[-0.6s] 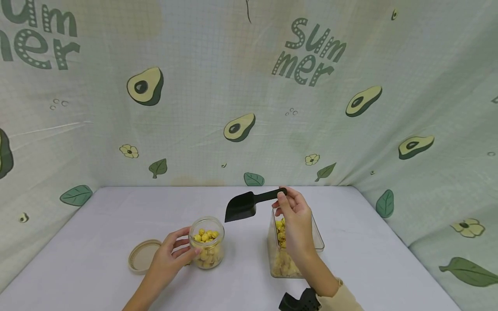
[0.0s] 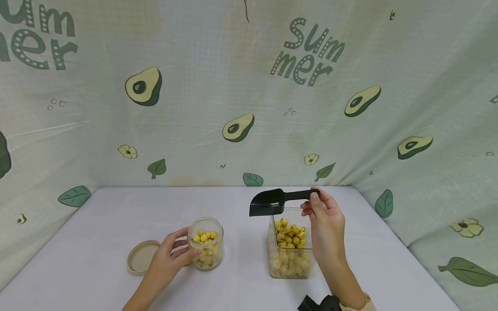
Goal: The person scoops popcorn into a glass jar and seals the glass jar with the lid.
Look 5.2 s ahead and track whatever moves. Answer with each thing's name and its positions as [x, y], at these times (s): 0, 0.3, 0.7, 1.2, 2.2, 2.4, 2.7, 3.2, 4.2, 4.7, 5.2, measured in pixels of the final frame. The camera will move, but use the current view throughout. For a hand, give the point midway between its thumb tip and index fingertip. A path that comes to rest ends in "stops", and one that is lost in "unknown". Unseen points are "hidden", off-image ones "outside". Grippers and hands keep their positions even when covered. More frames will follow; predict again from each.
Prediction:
black plastic scoop: [275, 200] [292, 199] [310, 201] [316, 210] [309, 222] [308, 223] [307, 225] [306, 223] [301, 227] [299, 229] [293, 229]
left hand: [193, 241] [192, 236] [221, 235] [270, 244] [281, 239] stops
right hand: [315, 192] [333, 193] [352, 194] [346, 199] [314, 209] [313, 211] [314, 210] [318, 208] [314, 213] [313, 211] [305, 217]

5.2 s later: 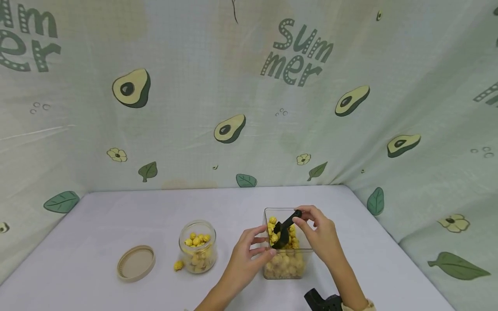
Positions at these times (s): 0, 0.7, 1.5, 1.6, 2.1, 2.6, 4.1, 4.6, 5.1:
black plastic scoop: [285, 230] [293, 227] [294, 229] [295, 229] [290, 229] [290, 231] [289, 230] stops
right hand: [297, 217] [301, 218] [307, 215] [309, 214] [301, 217] [303, 218] [309, 214] [315, 213] [319, 214]

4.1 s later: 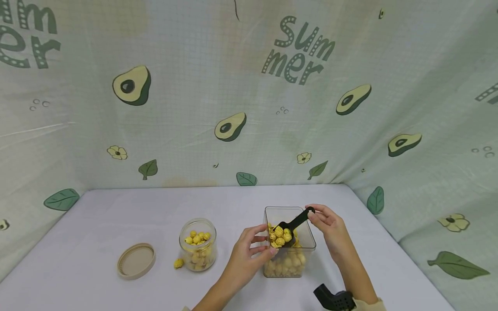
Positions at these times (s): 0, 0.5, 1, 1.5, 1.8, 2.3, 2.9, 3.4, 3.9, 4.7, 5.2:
black plastic scoop: [289, 229] [290, 227] [292, 226] [292, 229] [292, 227] [293, 226] [293, 225] [297, 224] [293, 225] [299, 222] [301, 221]
right hand: [310, 213] [316, 211] [320, 213] [315, 217] [320, 214] [322, 214] [321, 214] [325, 214] [322, 214] [328, 213] [330, 213]

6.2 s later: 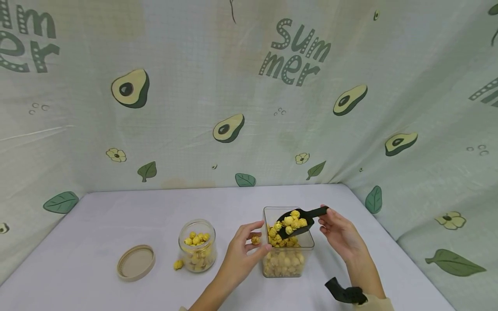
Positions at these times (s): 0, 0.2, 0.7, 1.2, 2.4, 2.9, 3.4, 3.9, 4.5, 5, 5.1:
black plastic scoop: [298, 220] [297, 220] [294, 217] [292, 215] [263, 211] [246, 210] [232, 213] [223, 216] [219, 214] [226, 211] [230, 209]
left hand: [270, 236] [270, 237] [262, 237] [237, 237] [179, 241] [185, 245] stops
right hand: [328, 212] [327, 211] [326, 209] [325, 207] [301, 203] [282, 201] [267, 201] [253, 199] [241, 198] [253, 195] [259, 194]

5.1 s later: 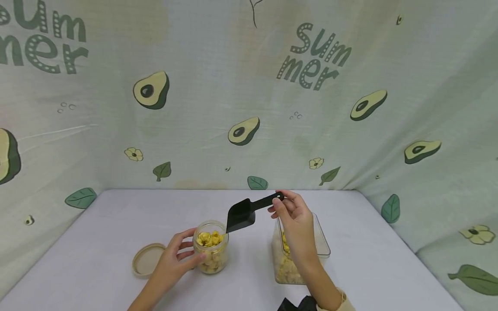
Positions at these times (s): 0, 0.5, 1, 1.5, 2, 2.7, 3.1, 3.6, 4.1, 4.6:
black plastic scoop: [247, 212] [277, 208] [299, 208] [315, 209] [317, 221] [312, 231] [310, 233] [310, 234] [306, 236] [302, 236]
left hand: [200, 245] [200, 243] [215, 246] [250, 249] [274, 247] [286, 246] stops
right hand: [276, 197] [314, 196] [339, 198] [351, 200] [334, 205] [315, 213] [308, 217] [310, 221] [317, 220] [309, 224]

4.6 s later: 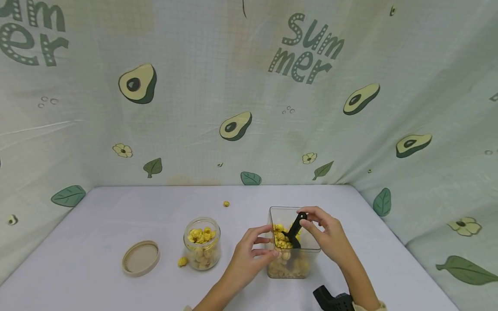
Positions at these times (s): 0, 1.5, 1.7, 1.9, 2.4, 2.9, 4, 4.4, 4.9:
black plastic scoop: [294, 232] [293, 229] [294, 229] [295, 227] [295, 224] [301, 221] [299, 225] stops
right hand: [301, 220] [313, 214] [314, 213] [318, 212] [324, 210] [330, 210] [328, 213] stops

